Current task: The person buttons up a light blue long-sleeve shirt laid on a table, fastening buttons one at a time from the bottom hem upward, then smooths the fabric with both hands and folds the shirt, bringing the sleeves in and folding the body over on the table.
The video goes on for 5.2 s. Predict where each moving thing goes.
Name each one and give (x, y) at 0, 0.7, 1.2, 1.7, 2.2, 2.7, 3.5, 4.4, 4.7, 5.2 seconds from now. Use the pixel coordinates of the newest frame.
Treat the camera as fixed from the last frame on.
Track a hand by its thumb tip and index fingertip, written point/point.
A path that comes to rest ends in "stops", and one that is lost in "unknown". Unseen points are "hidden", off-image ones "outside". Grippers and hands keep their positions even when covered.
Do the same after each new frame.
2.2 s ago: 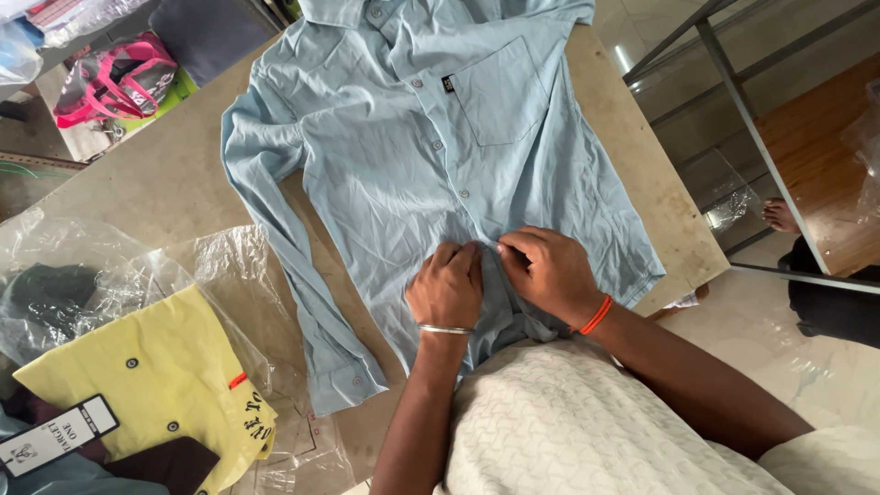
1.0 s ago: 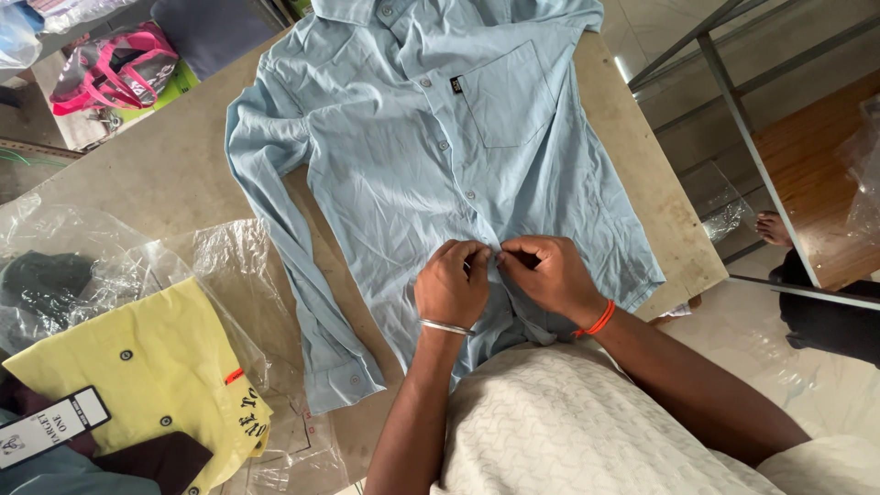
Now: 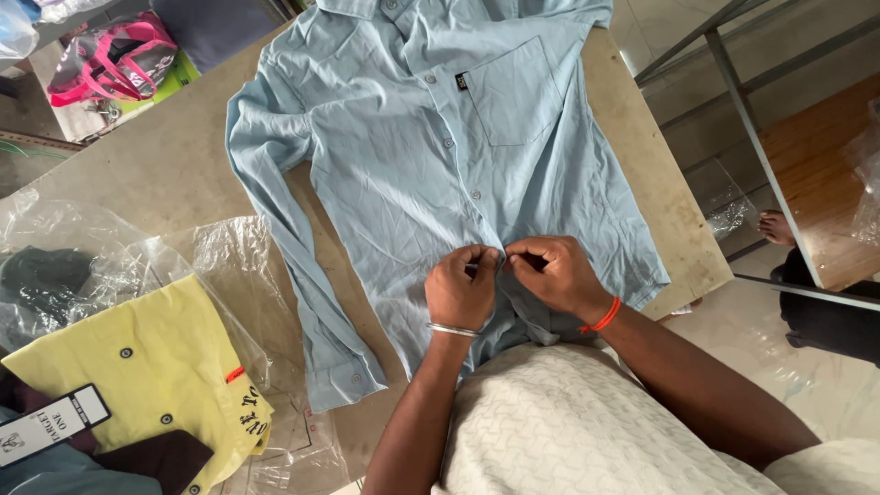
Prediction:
left hand: (494, 248)/(490, 253) (498, 250)/(492, 251) (492, 254)/(489, 250) (496, 252)/(491, 251) (491, 252)/(487, 248) (486, 256)/(485, 254) stops

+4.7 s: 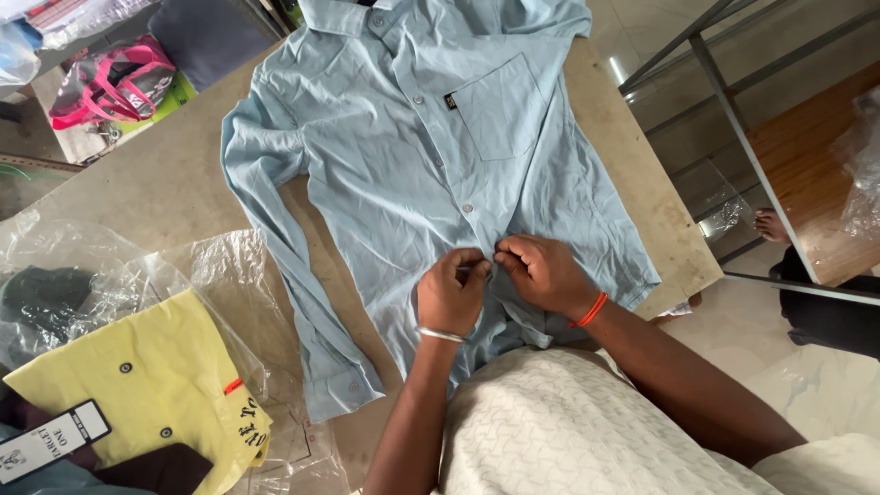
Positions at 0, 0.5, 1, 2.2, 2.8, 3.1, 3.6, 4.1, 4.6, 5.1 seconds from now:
light blue long-sleeve shirt: (463, 201) (463, 200) (465, 200) (464, 202) (464, 200) (463, 199) (436, 160) (414, 138) (437, 139) (451, 169)
left hand: (487, 264)/(482, 258) (482, 264)/(483, 259) (495, 272)/(488, 261) (494, 265)/(487, 262) (490, 263)/(483, 262) (467, 263)/(462, 257) (370, 175)/(321, 136) (352, 165)/(306, 124) (464, 341)/(458, 331) (458, 363)/(454, 361)
right hand: (499, 257)/(502, 251) (500, 265)/(503, 258) (503, 263)/(506, 258) (499, 266)/(504, 258) (503, 261)/(503, 258) (506, 258)/(504, 255) (474, 119)/(482, 64) (474, 111)/(485, 44) (540, 301)/(545, 271) (585, 297)/(580, 289)

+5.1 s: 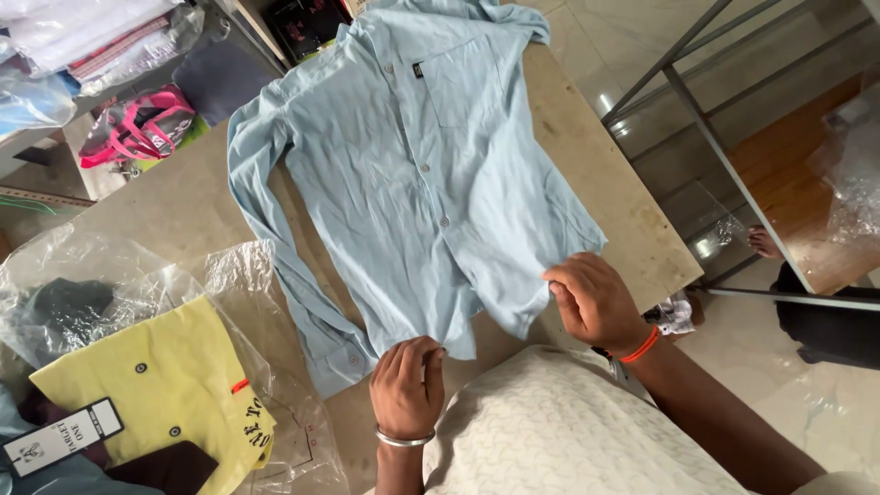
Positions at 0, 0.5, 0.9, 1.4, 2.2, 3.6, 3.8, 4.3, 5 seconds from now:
left hand: (438, 349)/(434, 346) (466, 356)/(439, 302) (424, 347)/(436, 324) (474, 346)/(459, 311) (444, 329)/(448, 312) (464, 305)/(464, 292) (465, 300)/(465, 286) stops
right hand: (554, 284)/(549, 276) (540, 322)/(496, 288) (549, 310)/(520, 293) (557, 313)/(519, 284) (537, 333)/(514, 323) (474, 319)/(499, 303) (477, 315)/(490, 289) (481, 301)/(491, 277) (484, 285)/(489, 276)

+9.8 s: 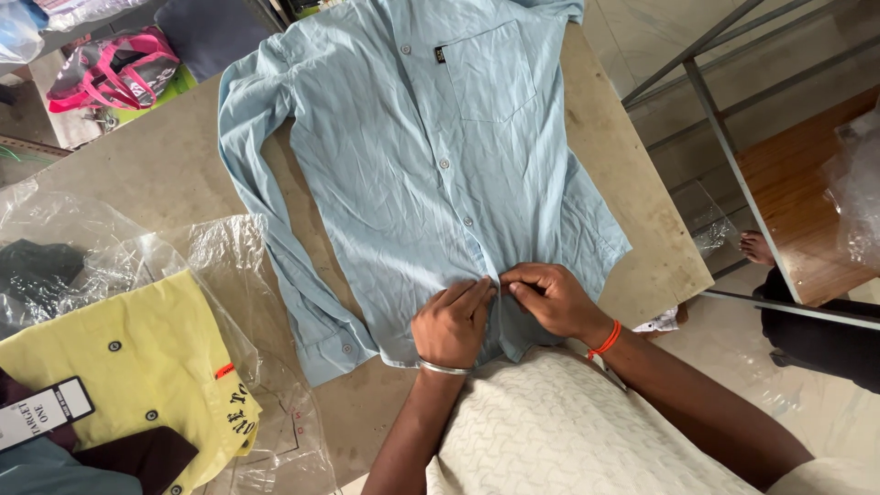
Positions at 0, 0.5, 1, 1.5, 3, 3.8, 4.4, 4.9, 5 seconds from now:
right hand: (511, 288)/(500, 284) (506, 293)/(499, 282) (499, 296)/(497, 284) (497, 298)/(504, 289) (501, 294)/(500, 280) (503, 288)/(505, 279) (501, 295)/(498, 277) stops

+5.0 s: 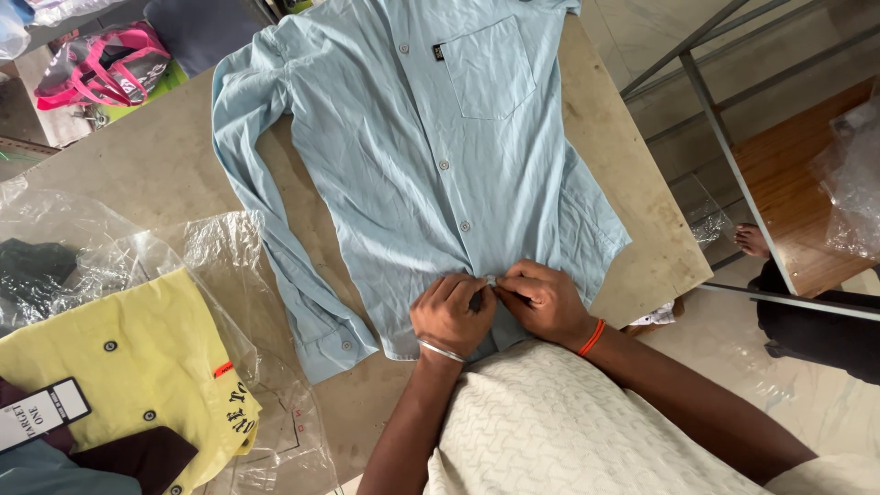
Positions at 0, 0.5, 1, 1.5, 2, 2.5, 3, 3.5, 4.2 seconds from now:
light blue long-sleeve shirt: (443, 165) (443, 168) (441, 180) (439, 191) (451, 189) (477, 250) (472, 264) (531, 287) (597, 478)
left hand: (484, 285)/(481, 285) (474, 310)/(438, 266) (456, 355)/(421, 312) (371, 348)/(363, 330) (385, 311)/(369, 302) (397, 429)/(398, 411) (345, 337)/(298, 322) (558, 456)/(569, 411) (469, 343)/(491, 257)
right hand: (499, 292)/(497, 283) (508, 277)/(511, 233) (520, 312)/(521, 256) (557, 264)/(573, 219) (597, 245)/(598, 223) (652, 349)/(647, 349) (566, 274)/(592, 215) (465, 267)/(471, 220) outside

